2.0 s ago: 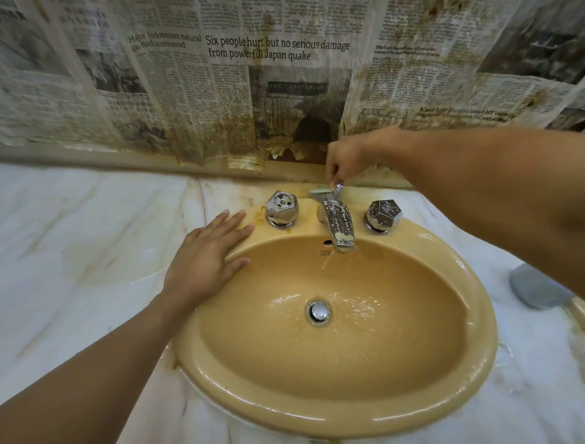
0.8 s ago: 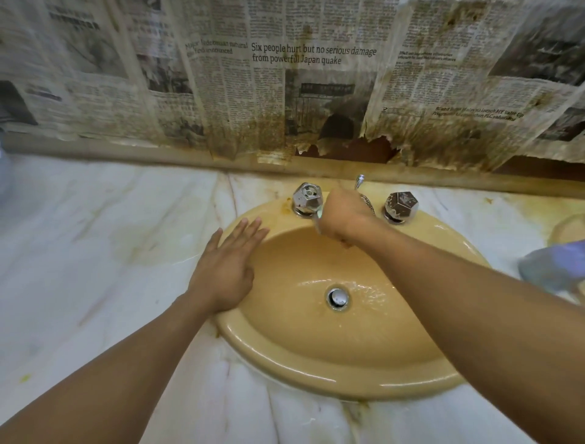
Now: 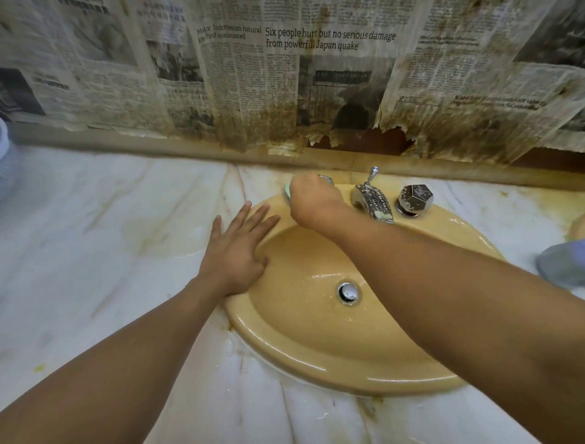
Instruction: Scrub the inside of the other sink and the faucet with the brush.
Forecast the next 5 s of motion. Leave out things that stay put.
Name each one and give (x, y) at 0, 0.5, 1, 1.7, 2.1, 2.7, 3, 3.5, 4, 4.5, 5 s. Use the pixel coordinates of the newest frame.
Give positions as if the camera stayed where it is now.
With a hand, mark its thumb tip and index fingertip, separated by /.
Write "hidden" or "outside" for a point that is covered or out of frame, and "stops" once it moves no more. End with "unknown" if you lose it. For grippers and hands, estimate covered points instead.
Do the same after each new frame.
light green scrub brush: (288, 190) (291, 196) (308, 176) (338, 184) (306, 178) (289, 187) (292, 184) (296, 187) (294, 192) (306, 213) (306, 169)
left hand: (267, 253)/(274, 210) (269, 248)/(274, 210) (271, 246)/(272, 209) (274, 243)/(275, 208) stops
right hand: (302, 195)/(298, 194) (298, 179)/(306, 188) (315, 169)/(326, 167) (344, 176)/(342, 177) (320, 172)/(313, 174) (295, 184)/(295, 184) (302, 180)/(305, 177) (307, 207)/(302, 205) (311, 207)/(304, 203) (309, 223)/(312, 212) (318, 167)/(314, 165)

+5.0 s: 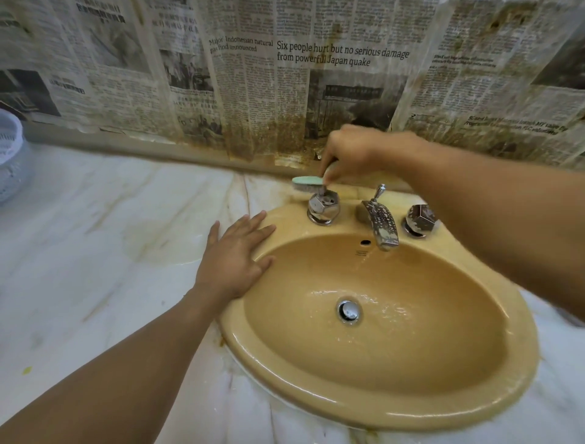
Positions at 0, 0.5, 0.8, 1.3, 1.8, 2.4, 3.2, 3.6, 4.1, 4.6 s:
light green scrub brush: (311, 183) (315, 192) (316, 191) hidden hidden hidden hidden (243, 249) (249, 240) (252, 227)
left hand: (274, 253)/(272, 221) (277, 251)/(274, 219) (280, 248)/(277, 217) (263, 260)/(259, 229) (259, 264)/(257, 234) (260, 264)/(257, 237) (264, 261)/(252, 232) (253, 271)/(223, 238) (211, 300)/(212, 266) (197, 298)/(204, 277)
right hand: (323, 182)/(319, 179) (335, 189)/(331, 190) (335, 189)/(334, 194) (347, 213)/(345, 210) (353, 225)/(347, 221) (353, 228)/(342, 225) (344, 226)/(341, 224) (264, 260)/(263, 256) (267, 251)/(267, 250) (263, 253)/(258, 246)

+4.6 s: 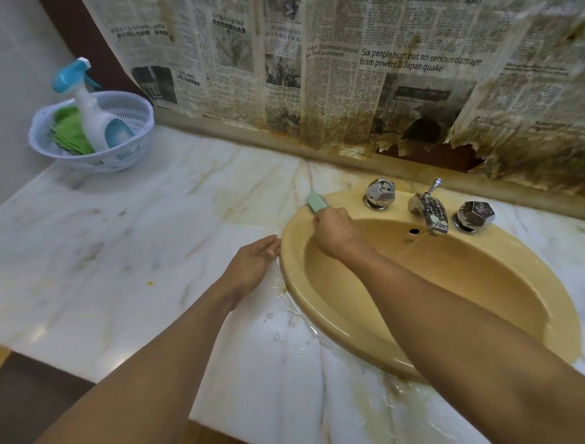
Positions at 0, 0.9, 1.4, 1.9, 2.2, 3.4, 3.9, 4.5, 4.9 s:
light green scrub brush: (317, 203) (306, 286) (281, 295) (272, 277) (336, 357) (560, 421) outside (570, 338) (539, 253)
left hand: (270, 252)/(275, 238) (272, 254)/(282, 257) (269, 263)/(273, 270) (264, 267)/(273, 272) (288, 282)/(285, 260) (437, 390)/(383, 347) (531, 399)/(476, 359) (572, 382)/(528, 330) (506, 372)/(473, 354)
right hand: (325, 225)/(320, 220) (320, 291)/(317, 287) (299, 337)/(298, 312) (278, 298)/(271, 281) (372, 396)/(349, 339) (584, 440)/(566, 396) outside outside/(576, 327) (553, 267)/(547, 254)

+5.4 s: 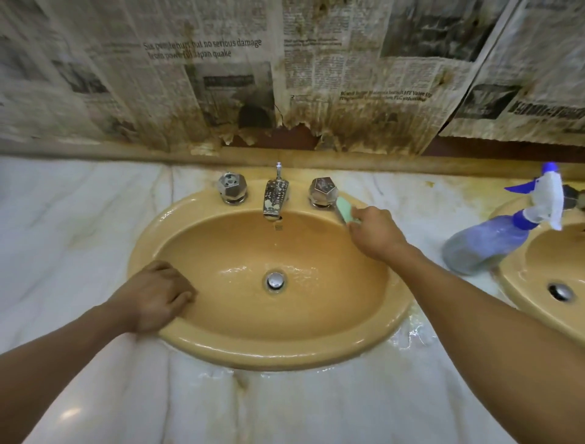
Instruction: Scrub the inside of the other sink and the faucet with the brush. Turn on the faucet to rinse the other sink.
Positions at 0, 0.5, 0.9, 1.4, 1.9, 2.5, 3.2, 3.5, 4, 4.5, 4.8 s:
light green scrub brush: (346, 211) (354, 211) (341, 209) (323, 183) (299, 168) (372, 250) (522, 343) (525, 338) (423, 330) stops
left hand: (189, 292)/(193, 300) (180, 282)/(200, 261) (178, 268)/(191, 221) (189, 246)/(205, 204) (199, 238)/(209, 196) (174, 255)/(196, 212) (372, 325)/(377, 294) (380, 333)/(381, 303) (271, 293)/(280, 274) (208, 238)/(211, 196) (198, 237)/(213, 195)
right hand: (355, 223)/(351, 215) (367, 222)/(372, 211) (362, 223)/(367, 216) (347, 197)/(355, 187) (332, 182)/(333, 178) (390, 256)/(392, 255) (496, 352)/(495, 325) (464, 356)/(465, 325) (345, 267)/(353, 236) (299, 186)/(324, 171) (311, 194)/(320, 187)

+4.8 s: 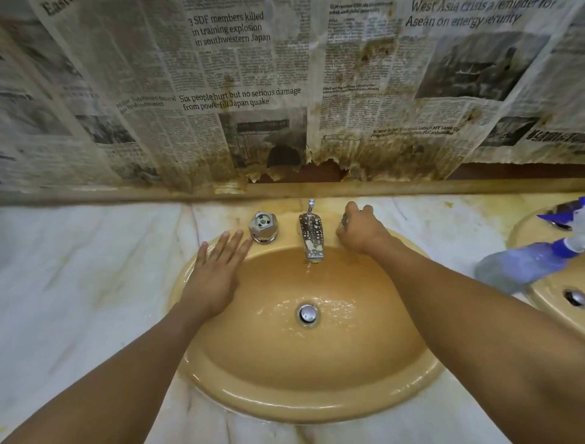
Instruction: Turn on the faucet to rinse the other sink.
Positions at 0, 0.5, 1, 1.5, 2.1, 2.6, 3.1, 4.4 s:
left hand: (231, 279)/(245, 236) (231, 279)/(245, 238) (232, 278)/(245, 238) (232, 277)/(245, 238) (228, 280)/(244, 241) (241, 294)/(255, 276) (279, 292)/(285, 287) (273, 280)/(273, 284)
right hand: (343, 227)/(349, 219) (347, 234)/(343, 223) (346, 236)/(341, 220) (347, 230)/(350, 215) (360, 234)/(342, 217) (306, 292)/(296, 290) (302, 268)/(298, 268) (324, 270)/(312, 276)

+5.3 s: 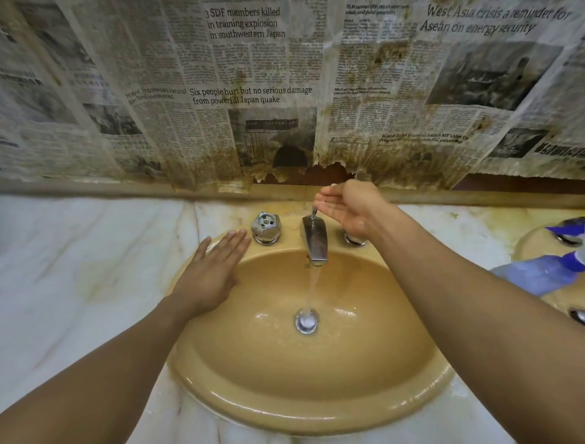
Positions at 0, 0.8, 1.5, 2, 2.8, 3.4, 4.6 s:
left hand: (234, 277)/(244, 235) (237, 268)/(249, 235) (243, 266)/(249, 229) (224, 274)/(241, 252) (219, 280)/(229, 252) (208, 291)/(196, 254) (196, 341)/(183, 301)
right hand: (331, 195)/(321, 195) (313, 269)/(303, 273) (265, 225)/(252, 229) (320, 273)/(302, 275) (229, 261)/(211, 270) (325, 280)/(307, 280) (321, 282)/(300, 286)

